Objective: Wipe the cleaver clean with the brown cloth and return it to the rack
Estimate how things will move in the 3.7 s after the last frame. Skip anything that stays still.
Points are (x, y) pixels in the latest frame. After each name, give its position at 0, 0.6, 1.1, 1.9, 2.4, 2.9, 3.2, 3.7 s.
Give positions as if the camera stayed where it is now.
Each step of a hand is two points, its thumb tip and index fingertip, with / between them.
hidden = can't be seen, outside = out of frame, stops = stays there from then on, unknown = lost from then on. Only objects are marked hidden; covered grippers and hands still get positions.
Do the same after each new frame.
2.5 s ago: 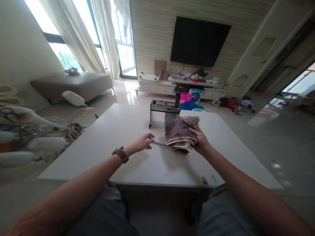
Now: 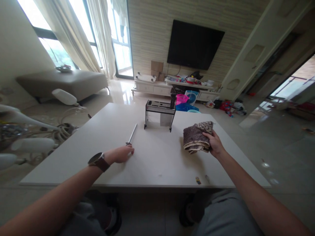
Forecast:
brown patterned cloth: (197, 137) (197, 147) (194, 149) (194, 149) (194, 149) (194, 149) (194, 149) (197, 147)
steel cleaver with black handle: (166, 117) (166, 117) (166, 117) (167, 107) (158, 93) (151, 138) (148, 137) (151, 131)
left hand: (124, 157)/(133, 157) (128, 156)/(134, 156) (136, 153)/(143, 143) (139, 156)/(148, 143) (152, 146)/(156, 151) (156, 145)/(160, 157) (157, 149)/(157, 152) (159, 150)/(155, 154)
right hand: (202, 132)/(204, 127) (203, 147)/(204, 145) (193, 126)/(197, 124) (172, 88)/(176, 87) (165, 80)/(173, 78) (154, 161)/(143, 165) (160, 166)/(155, 157) (208, 146)/(210, 149)

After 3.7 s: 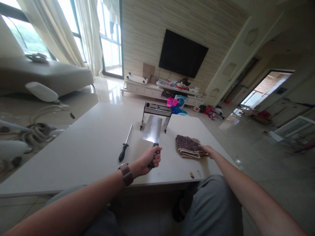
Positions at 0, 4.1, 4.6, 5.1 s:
brown patterned cloth: (190, 147) (183, 135) (186, 132) (179, 136)
steel cleaver with black handle: (153, 132) (162, 149) (164, 145) (164, 138)
left hand: (162, 149)/(159, 152) (156, 166)/(152, 166) (159, 161)/(154, 163) (160, 155)/(156, 156)
right hand: (199, 145)/(200, 148) (181, 137)/(180, 133) (183, 136)/(183, 132) unknown

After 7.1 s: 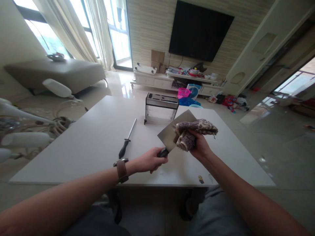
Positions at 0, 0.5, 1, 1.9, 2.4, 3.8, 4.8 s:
brown patterned cloth: (194, 132) (177, 143) (176, 143) (200, 126) (185, 134) (191, 132) (189, 130)
steel cleaver with black handle: (172, 133) (175, 127) (175, 127) (175, 132) (175, 126) (171, 121) (164, 115)
left hand: (168, 161)/(166, 160) (166, 164)/(167, 156) (170, 164)/(168, 155) (172, 159)/(168, 158) (170, 160)/(167, 157) (152, 140)/(154, 135) (160, 140)/(153, 144)
right hand: (186, 130)/(186, 129) (168, 146)/(171, 139) (168, 145)/(172, 141) (192, 123)/(191, 122) (178, 133)/(180, 131) (182, 132)/(182, 130) (182, 132)/(186, 128)

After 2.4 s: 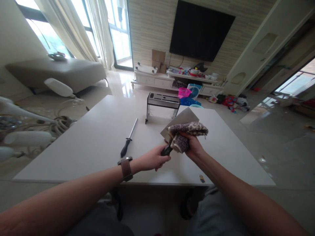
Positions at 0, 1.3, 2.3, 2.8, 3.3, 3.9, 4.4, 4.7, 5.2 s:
brown patterned cloth: (186, 134) (192, 131) (190, 129) (190, 131) (189, 131) (188, 131) (187, 132) (186, 133) (180, 137)
steel cleaver with black handle: (176, 126) (172, 121) (165, 115) (174, 119) (174, 119) (172, 118) (168, 117) (169, 119) (176, 123)
left hand: (171, 159)/(168, 156) (154, 140)/(156, 134) (161, 140)/(154, 143) (164, 142)/(157, 147) (162, 142)/(155, 147) (159, 141)/(152, 145) (159, 141)/(152, 143) (163, 145)/(156, 145) (168, 149)/(161, 152)

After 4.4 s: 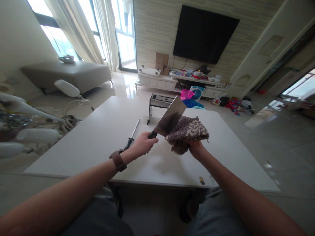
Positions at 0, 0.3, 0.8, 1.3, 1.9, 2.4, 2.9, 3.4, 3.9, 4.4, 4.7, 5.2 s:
brown patterned cloth: (187, 134) (186, 134) (180, 138) (178, 136) (179, 139) (175, 139) (173, 140) (174, 142) (183, 138) (198, 130) (190, 134) (185, 137)
steel cleaver with black handle: (169, 118) (170, 120) (177, 124) (172, 123) (178, 124) (174, 127) (172, 127) (173, 127) (176, 131) (170, 143) (166, 148) (171, 139)
left hand: (159, 141)/(153, 143) (163, 145)/(156, 145) (168, 149)/(161, 152) (165, 149)/(160, 148) (163, 153)/(162, 153) (164, 150)/(161, 153) (164, 148)/(162, 152) (164, 153)/(161, 156) (165, 156)/(161, 157) (156, 156)/(153, 154) (154, 159)/(151, 157) (167, 157)/(162, 158)

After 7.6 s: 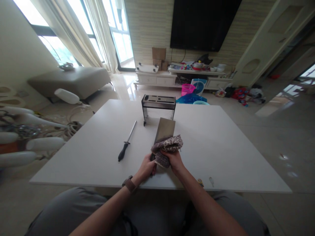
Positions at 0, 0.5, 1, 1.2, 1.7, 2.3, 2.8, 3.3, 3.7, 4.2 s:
brown patterned cloth: (166, 149) (167, 150) (178, 150) (181, 150) (177, 151) (188, 140) (186, 143) (197, 138) (182, 145) (188, 137)
steel cleaver with black handle: (164, 134) (163, 134) (174, 135) (174, 137) (171, 137) (170, 141) (175, 140) (179, 147) (174, 137) (172, 141)
left hand: (159, 161)/(157, 163) (160, 164)/(159, 164) (171, 165)/(168, 159) (174, 164)/(171, 158) (172, 168)/(169, 164) (172, 167)/(166, 166) (174, 169)/(170, 165) (174, 171)/(172, 168) (172, 168)/(168, 165) (168, 169)/(165, 165)
right hand: (161, 151)/(162, 147) (162, 155)/(165, 147) (173, 153)/(174, 149) (175, 152)/(176, 148) (172, 159)/(174, 150) (182, 145)/(183, 136) (182, 144)/(184, 139) (192, 138)/(192, 134) (177, 148)/(178, 142) (182, 142)/(186, 136)

